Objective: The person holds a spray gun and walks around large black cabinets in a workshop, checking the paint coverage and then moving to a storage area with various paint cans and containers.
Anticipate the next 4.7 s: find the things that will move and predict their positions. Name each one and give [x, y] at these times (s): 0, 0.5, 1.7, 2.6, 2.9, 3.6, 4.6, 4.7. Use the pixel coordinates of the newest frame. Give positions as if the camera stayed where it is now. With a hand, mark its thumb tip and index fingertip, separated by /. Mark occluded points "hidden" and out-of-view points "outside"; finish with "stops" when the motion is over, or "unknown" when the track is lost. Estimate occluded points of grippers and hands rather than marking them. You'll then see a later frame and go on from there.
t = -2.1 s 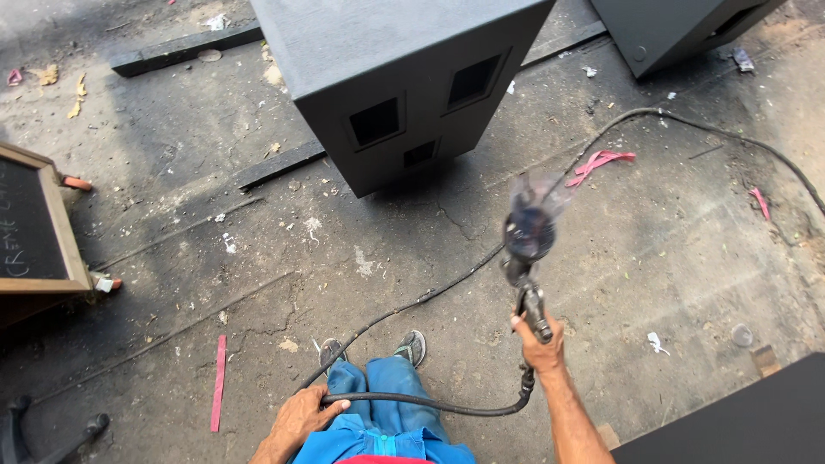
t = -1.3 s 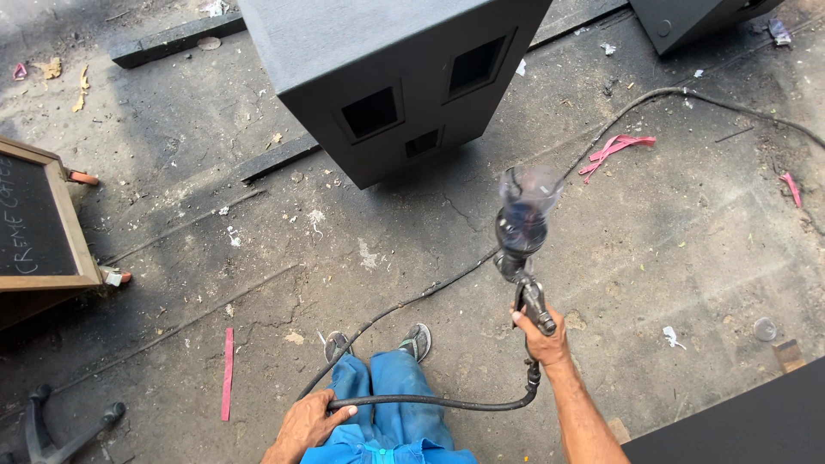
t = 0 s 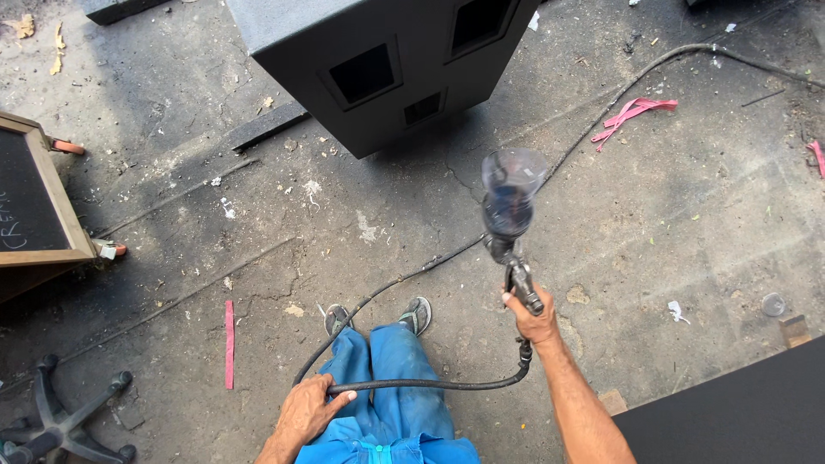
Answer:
spray gun with plastic bottle cup: [508, 251] [542, 233] [539, 223] [524, 236] [550, 230] [177, 391] outside outside
black air hose: [419, 383] [420, 374] [420, 372] [415, 380] [406, 382] [237, 452] [20, 286] [4, 259]
left hand: [353, 393]/[330, 398] [353, 388]/[329, 397] [352, 394]/[328, 400] [342, 394]/[318, 402] [324, 398]/[303, 408] [128, 456]/outside outside outside
right hand: [504, 297]/[504, 292] [528, 275]/[530, 271] [525, 261]/[530, 266] [512, 276]/[514, 272] [531, 273]/[536, 281] outside outside outside

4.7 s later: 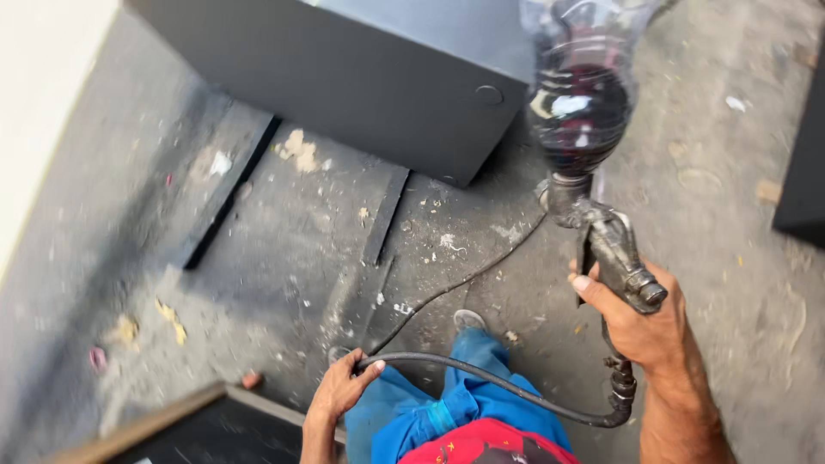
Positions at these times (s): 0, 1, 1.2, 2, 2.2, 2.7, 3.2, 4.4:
spray gun with plastic bottle cup: [577, 202] [229, 62] [96, 1] outside outside outside [107, 9] [335, 148]
black air hose: [477, 372] [307, 313] [256, 287] [111, 167] [119, 178] [140, 241] [159, 284] [250, 351]
left hand: [381, 362]/[358, 375] [255, 287]/[261, 282] [223, 275]/[227, 271] [89, 181]/[103, 189] [87, 190]/[117, 198] [108, 237]/[151, 239] [134, 275]/[172, 276] [215, 282]/[218, 274]
right hand: [577, 280]/[588, 288] [213, 140]/[215, 147] [86, 76]/[94, 79] outside outside outside [75, 76]/[74, 82] [281, 209]/[274, 214]

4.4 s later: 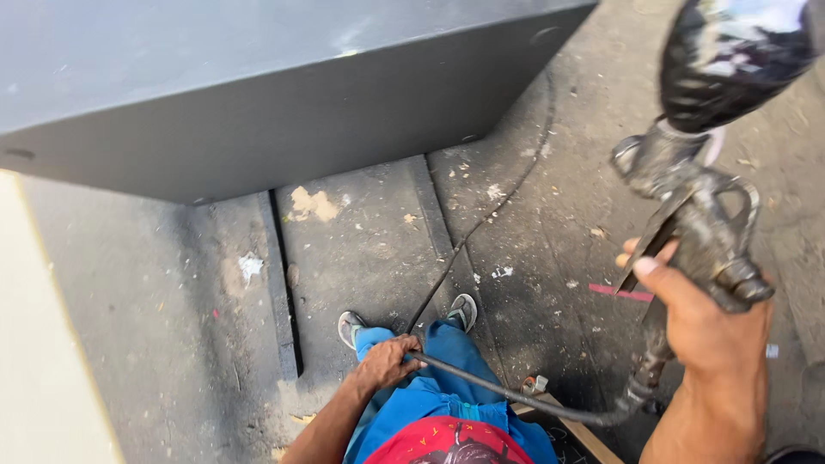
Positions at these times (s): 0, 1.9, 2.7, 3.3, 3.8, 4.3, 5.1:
spray gun with plastic bottle cup: [683, 168] outside outside hidden hidden outside [552, 49]
black air hose: [509, 393] [428, 409] [424, 395] [444, 351] [431, 283] [379, 277] [479, 419]
left hand: [424, 364]/[416, 355] [302, 400]/[309, 382] [306, 396]/[319, 374] [295, 386]/[309, 359] [285, 372]/[299, 344] [272, 374]/[286, 348] [350, 395]/[361, 370]
right hand: [640, 255]/[657, 263] [432, 122]/[416, 51] outside unknown

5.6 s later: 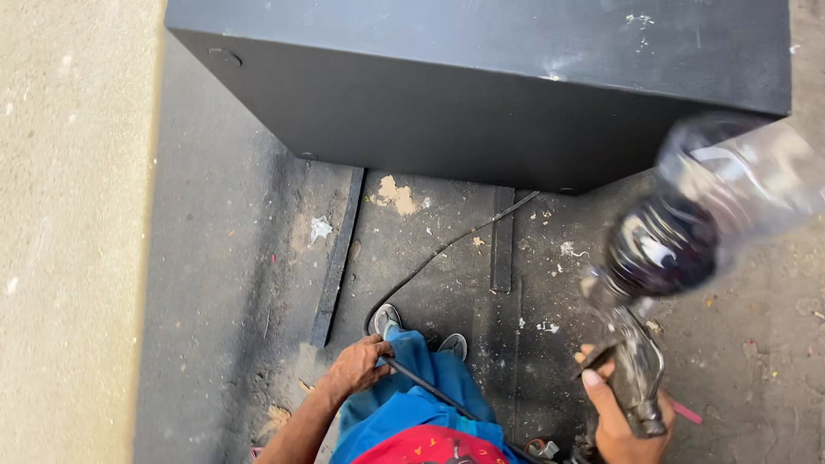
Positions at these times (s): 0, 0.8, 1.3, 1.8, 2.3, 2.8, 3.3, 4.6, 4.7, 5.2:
spray gun with plastic bottle cup: [625, 299] [383, 343] [502, 350] [391, 338] [564, 343] [722, 380] [602, 356] [401, 294] [427, 296] [588, 327]
black air hose: [441, 397] [349, 412] [374, 421] [360, 407] [421, 416] [479, 414] [428, 413] [373, 420] [381, 421] [430, 422]
left hand: [392, 367]/[392, 352] [311, 368]/[316, 365] [336, 386]/[336, 369] [324, 381]/[323, 366] [374, 386]/[369, 371] [429, 387]/[419, 372] [390, 389]/[386, 374] [338, 394]/[338, 388] [347, 398]/[348, 387] [386, 395]/[386, 385]
right hand: [584, 370]/[591, 376] [367, 379]/[376, 360] [450, 393]/[456, 398] [368, 372]/[371, 361] [526, 391]/[526, 382] [668, 410]/[668, 402] [569, 389]/[571, 384] [386, 344]/[385, 340] [412, 348]/[412, 346] [547, 367]/[544, 366]

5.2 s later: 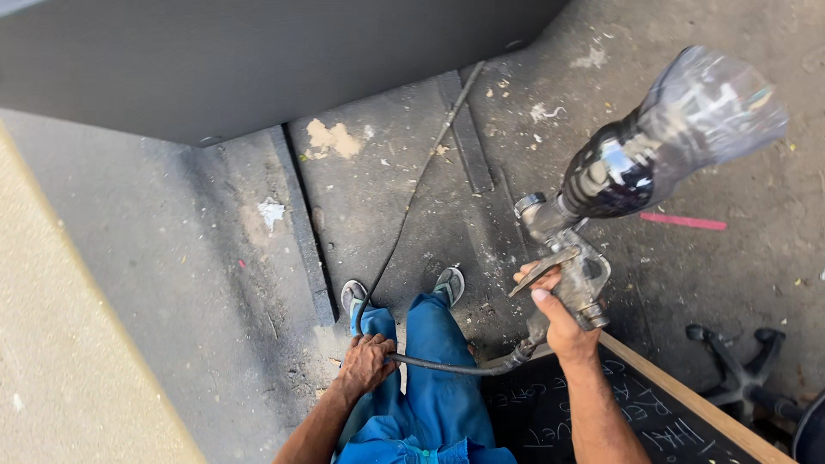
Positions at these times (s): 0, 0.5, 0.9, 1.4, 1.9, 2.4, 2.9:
spray gun with plastic bottle cup: [567, 226] [654, 217] [451, 228] [277, 260] [436, 223] [626, 219] [559, 239]
black air hose: [449, 369] [442, 360] [404, 393] [368, 404] [400, 394] [443, 359] [361, 369]
left hand: [395, 363]/[391, 353] [364, 364]/[355, 360] [324, 396]/[322, 394] [295, 416]/[298, 420] [319, 390]/[318, 386] [394, 362]/[393, 350] [457, 388]/[464, 370]
right hand: [534, 293]/[532, 291] [596, 271]/[594, 264] [446, 292]/[443, 292] [301, 307]/[301, 302] [433, 283]/[429, 282] [569, 269]/[572, 260] [512, 286]/[510, 277]

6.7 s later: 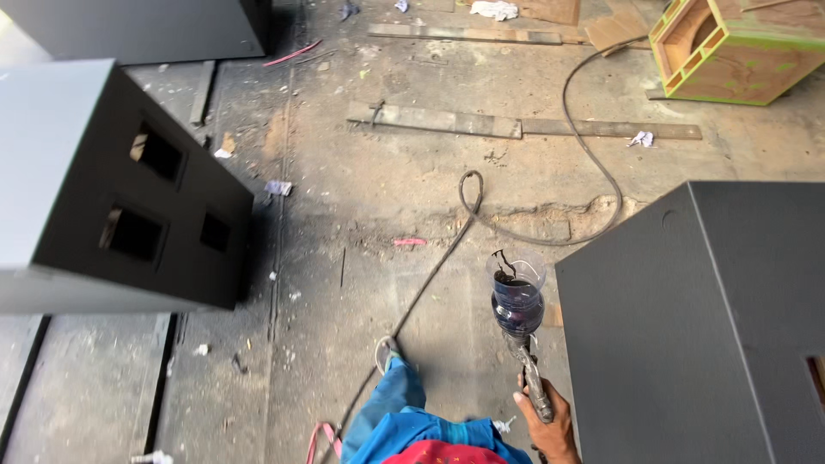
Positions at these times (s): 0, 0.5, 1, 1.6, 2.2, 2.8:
spray gun with plastic bottle cup: [522, 338] [510, 189] [507, 34] outside outside outside
black air hose: [451, 245] [471, 149] [549, 60] outside outside outside
left hand: [361, 451]/[342, 432] [330, 169]/[326, 188] [355, 148]/[353, 151] [393, 47]/[394, 51] outside outside
right hand: [517, 394]/[521, 391] [493, 220]/[498, 220] [499, 54]/[504, 57] outside outside outside

